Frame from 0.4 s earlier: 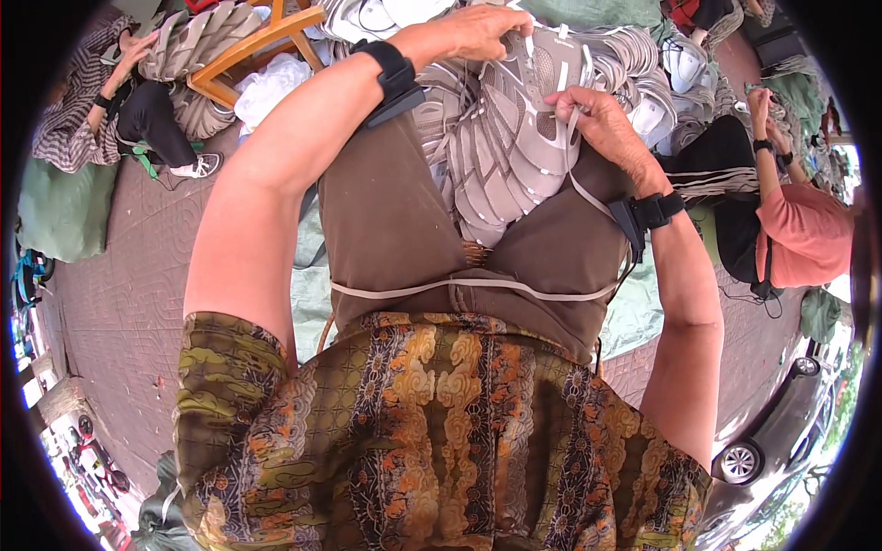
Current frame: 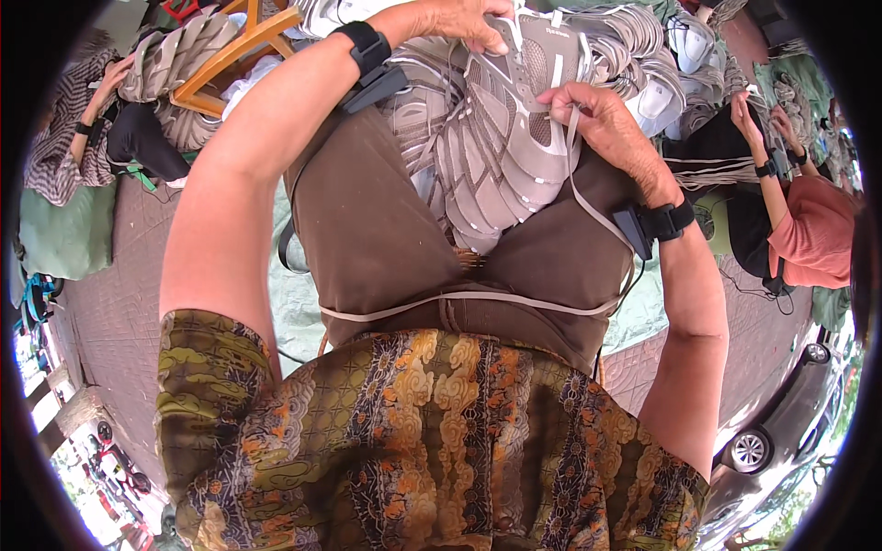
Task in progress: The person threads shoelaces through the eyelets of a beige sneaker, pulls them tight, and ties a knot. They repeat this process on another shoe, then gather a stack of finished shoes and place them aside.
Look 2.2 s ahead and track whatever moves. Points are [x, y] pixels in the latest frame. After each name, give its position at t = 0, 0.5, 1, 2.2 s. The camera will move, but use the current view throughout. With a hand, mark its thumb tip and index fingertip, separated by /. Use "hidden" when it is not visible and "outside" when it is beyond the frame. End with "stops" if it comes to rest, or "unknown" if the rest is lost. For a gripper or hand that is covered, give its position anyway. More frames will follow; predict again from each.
beige sneaker upper: [542, 91] [505, 117] [472, 101] [482, 94]
beige shoelace: [571, 149] [537, 155] [499, 153] [501, 79]
left hand: [496, 48]/[510, 27] [443, 91]/[455, 83] [414, 95]/[410, 76] [418, 86]/[420, 71]
right hand: [553, 109]/[560, 117] [539, 150]/[535, 150] [511, 135]/[502, 130] [492, 59]/[489, 55]

